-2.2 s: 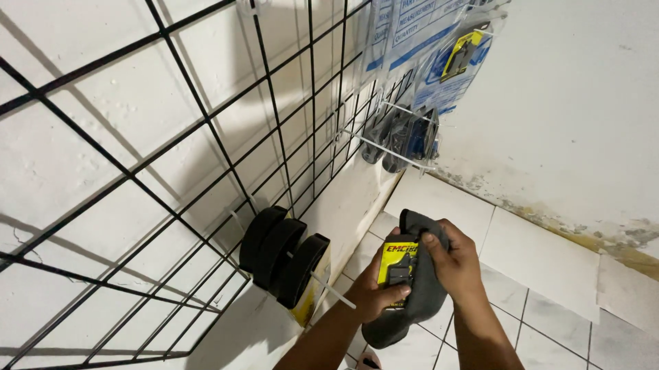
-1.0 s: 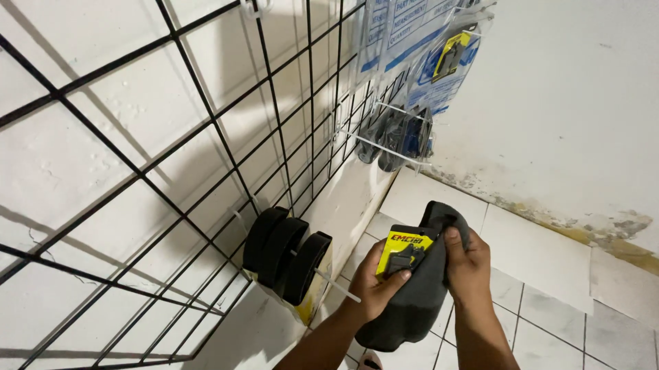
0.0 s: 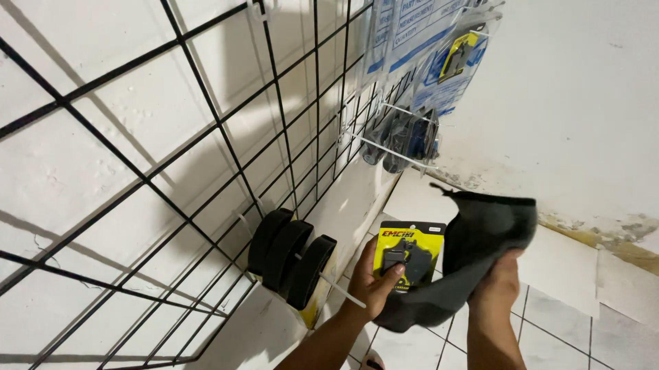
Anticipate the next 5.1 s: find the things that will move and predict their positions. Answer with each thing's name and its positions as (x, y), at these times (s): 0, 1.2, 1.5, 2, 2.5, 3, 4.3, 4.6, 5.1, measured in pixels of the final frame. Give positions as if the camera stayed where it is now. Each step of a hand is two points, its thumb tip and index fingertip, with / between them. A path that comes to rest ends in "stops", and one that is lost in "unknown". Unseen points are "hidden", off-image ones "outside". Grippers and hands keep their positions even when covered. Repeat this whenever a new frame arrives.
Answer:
yellow brake pad blister pack: (409, 256) (399, 271) (399, 267) (395, 273) (401, 269) (403, 268) (405, 257) (403, 254) (414, 257)
dark gray cloth: (474, 252) (428, 280) (426, 280) (419, 278) (423, 268) (425, 280) (431, 268) (430, 274) (438, 270)
left hand: (399, 270)/(396, 241) (406, 286)/(404, 247) (402, 285)/(403, 246) (403, 288)/(406, 248) (401, 286)/(407, 247) (403, 284)/(405, 247) (407, 274)/(405, 237) (408, 270)/(404, 235) (416, 275)/(415, 241)
right hand: (503, 250)/(486, 243) (409, 259)/(421, 245) (435, 257)/(422, 237) (414, 265)/(418, 243) (427, 269)/(412, 242) (439, 265)/(423, 239) (438, 238)/(443, 227) (450, 228)/(440, 223) (463, 228)/(454, 229)

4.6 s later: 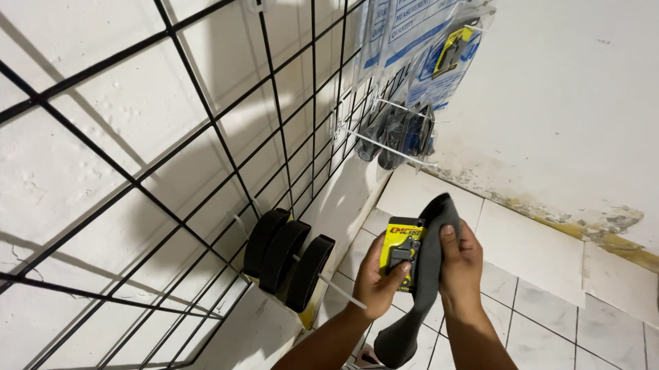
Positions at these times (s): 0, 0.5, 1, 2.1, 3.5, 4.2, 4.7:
yellow brake pad blister pack: (402, 253) (412, 256) (402, 243) (401, 238) (414, 254) (413, 240) (409, 240)
dark gray cloth: (428, 272) (436, 268) (416, 281) (422, 283) (432, 274) (425, 272) (423, 273)
left hand: (407, 269)/(402, 234) (415, 274)/(413, 239) (403, 259)/(394, 226) (397, 252)/(389, 221) (413, 270)/(413, 237) (409, 255)/(403, 224) (404, 256)/(399, 225)
right hand: (448, 227)/(438, 222) (461, 227)/(452, 228) (435, 248)/(428, 238) (430, 258)/(424, 238) (439, 254)/(439, 244) (442, 250)/(433, 244) (441, 247)/(434, 239)

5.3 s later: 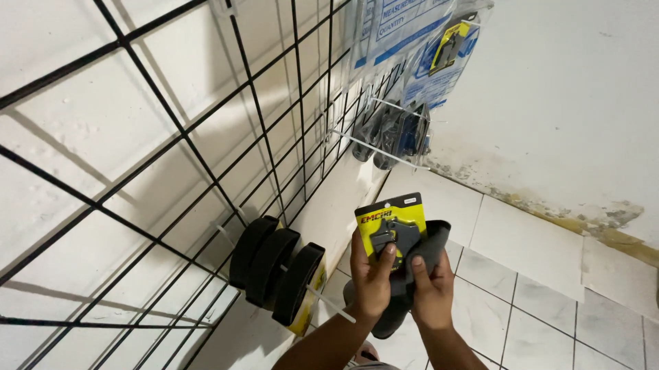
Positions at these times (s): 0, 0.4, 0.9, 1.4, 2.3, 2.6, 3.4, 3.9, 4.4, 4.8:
yellow brake pad blister pack: (393, 232) (396, 234) (386, 241) (385, 246) (383, 243) (393, 248) (390, 246) (395, 247) (416, 268) (411, 273)
dark gray cloth: (414, 273) (420, 277) (422, 274) (415, 273) (405, 280) (426, 269) (424, 266) (418, 276) (442, 296) (433, 307)
left hand: (393, 250)/(381, 226) (402, 261)/(383, 228) (388, 261)/(383, 242) (388, 265)/(383, 247) (386, 262)/(378, 242) (394, 268)/(388, 247) (386, 266)/(380, 248) (394, 268)/(387, 247) (394, 291)/(399, 266) (394, 275)/(398, 276)
right hand: (420, 259)/(416, 251) (427, 252)/(429, 239) (441, 242)/(433, 238) (426, 243)/(423, 241) (411, 263)/(412, 256) (439, 246)/(434, 246) (419, 266)/(422, 255) (422, 265)/(425, 259) (464, 253)/(458, 259) (452, 254)/(445, 256)

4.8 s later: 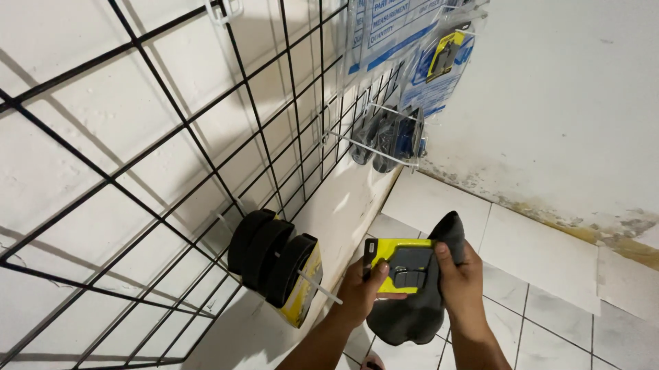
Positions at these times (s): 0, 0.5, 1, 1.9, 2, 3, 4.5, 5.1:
yellow brake pad blister pack: (402, 265) (397, 256) (395, 257) (388, 249) (394, 255) (386, 251) (380, 238) (389, 251)
dark gray cloth: (424, 298) (418, 291) (417, 295) (405, 292) (411, 288) (409, 278) (396, 273) (401, 285)
left hand: (385, 266)/(390, 269) (376, 257)/(383, 250) (375, 260)/(381, 251) (368, 252)/(374, 246) (373, 256)/(378, 249) (370, 252)/(375, 247) (367, 251)/(364, 236) (377, 271)/(378, 258)
right hand: (441, 246)/(436, 248) (431, 258)/(425, 256) (431, 247)/(426, 247) (420, 256)/(419, 254) (429, 248)/(427, 247) (417, 256)/(414, 238) (410, 255)/(411, 238) (412, 261)/(410, 246)

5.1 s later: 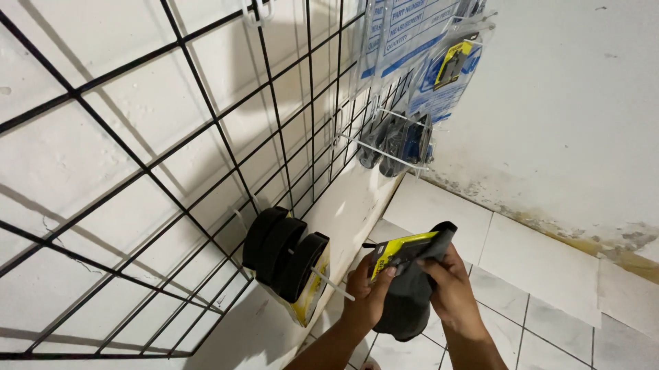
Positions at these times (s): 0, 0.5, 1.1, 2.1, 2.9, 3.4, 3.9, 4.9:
dark gray cloth: (412, 288) (411, 288) (415, 287) (414, 284) (417, 275) (421, 274) (414, 278) (415, 276)
right hand: (424, 265)/(422, 250) (428, 265)/(422, 245) (428, 268)/(425, 248) (424, 262)/(421, 246) (427, 256)/(426, 244) (442, 245)/(429, 241) (420, 260)/(420, 242) (426, 258)/(423, 240)

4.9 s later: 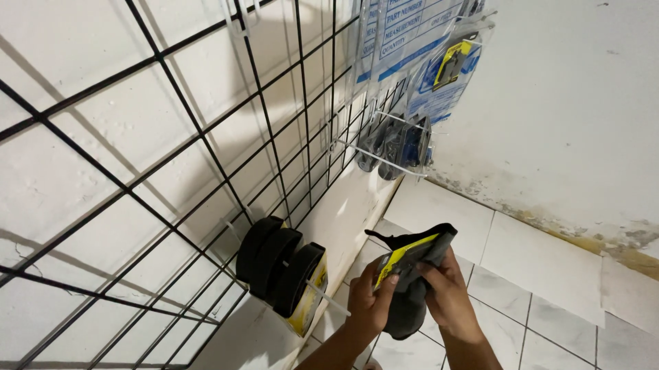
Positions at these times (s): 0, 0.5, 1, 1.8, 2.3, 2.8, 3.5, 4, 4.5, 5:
left hand: (392, 278)/(392, 260) (386, 274)/(383, 258) (386, 273)/(385, 258) (386, 274)/(387, 256) (382, 275)/(379, 252) (379, 274)/(385, 265) (380, 272)/(386, 268) (378, 270)/(384, 259) (380, 275)/(386, 258) (384, 281)/(394, 267)
right hand: (423, 267)/(420, 248) (437, 256)/(425, 253) (417, 264)/(417, 250) (418, 269)/(415, 248) (423, 266)/(419, 247) (427, 263)/(423, 249) (425, 264)/(423, 245) (444, 253)/(430, 251) (425, 266)/(422, 240) (418, 272)/(422, 235)

